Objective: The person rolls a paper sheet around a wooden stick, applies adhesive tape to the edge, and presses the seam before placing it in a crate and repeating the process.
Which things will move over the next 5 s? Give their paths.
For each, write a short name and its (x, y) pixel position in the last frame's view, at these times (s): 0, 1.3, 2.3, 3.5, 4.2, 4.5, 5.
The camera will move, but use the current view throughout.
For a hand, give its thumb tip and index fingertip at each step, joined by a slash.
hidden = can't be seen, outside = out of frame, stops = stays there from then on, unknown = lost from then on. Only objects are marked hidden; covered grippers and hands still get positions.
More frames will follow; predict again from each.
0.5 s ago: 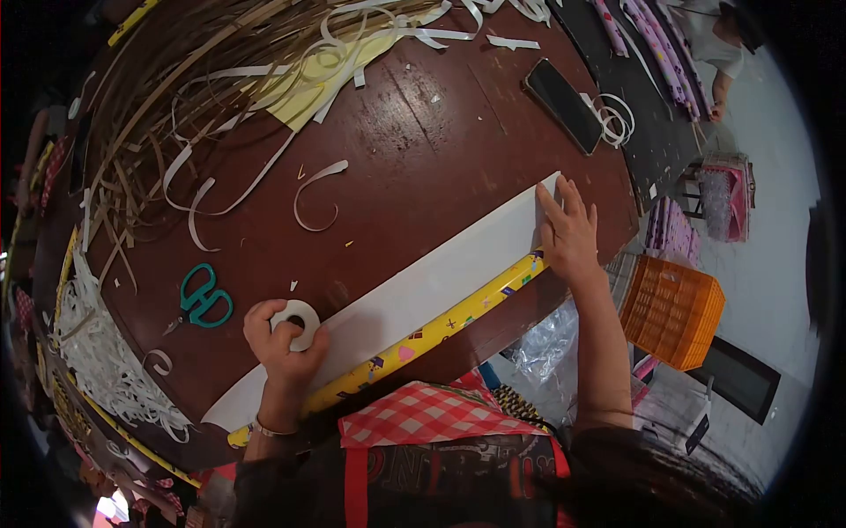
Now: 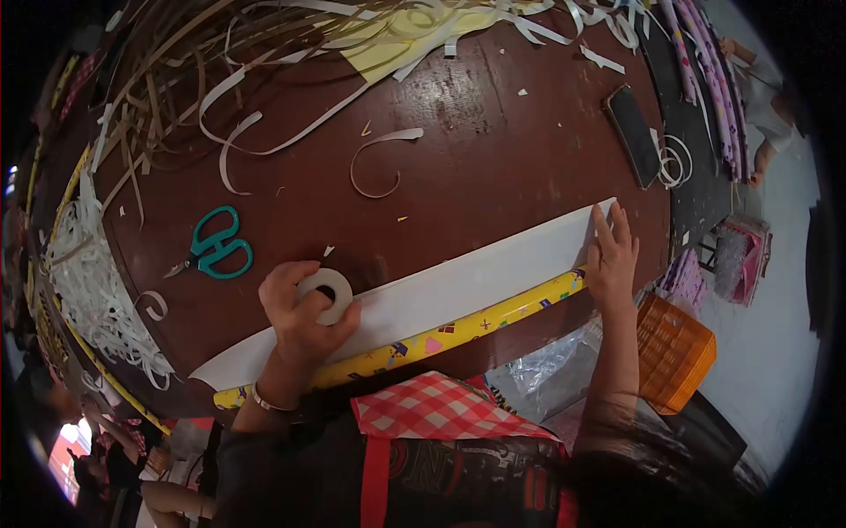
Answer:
white adhesive tape roll: (324, 296) (327, 295) (327, 297) (252, 342) (230, 349) stops
left hand: (348, 305)/(323, 310) (349, 305)/(326, 309) (347, 305)/(325, 310) (285, 351)/(248, 352) (249, 350)/(229, 357) (253, 346)/(232, 357) (254, 343)/(233, 356)
right hand: (598, 247)/(594, 209) (598, 243)/(596, 210) (472, 307)/(476, 274) (478, 297)/(476, 269) stops

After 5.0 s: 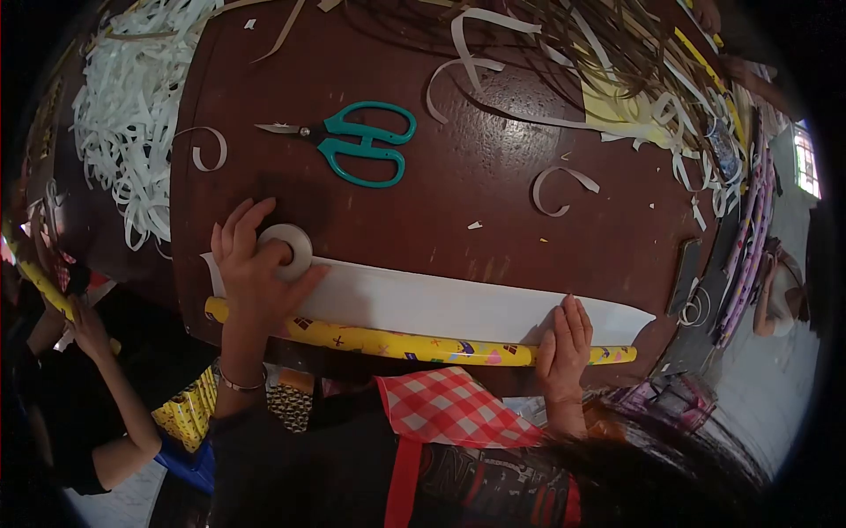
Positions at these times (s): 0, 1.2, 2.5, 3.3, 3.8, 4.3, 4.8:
right hand: (551, 333)/(557, 310) (550, 332)/(558, 308) (550, 332)/(557, 309) (550, 332)/(558, 309) (550, 332)/(558, 309) (549, 333)/(557, 310) (472, 353)/(477, 319)

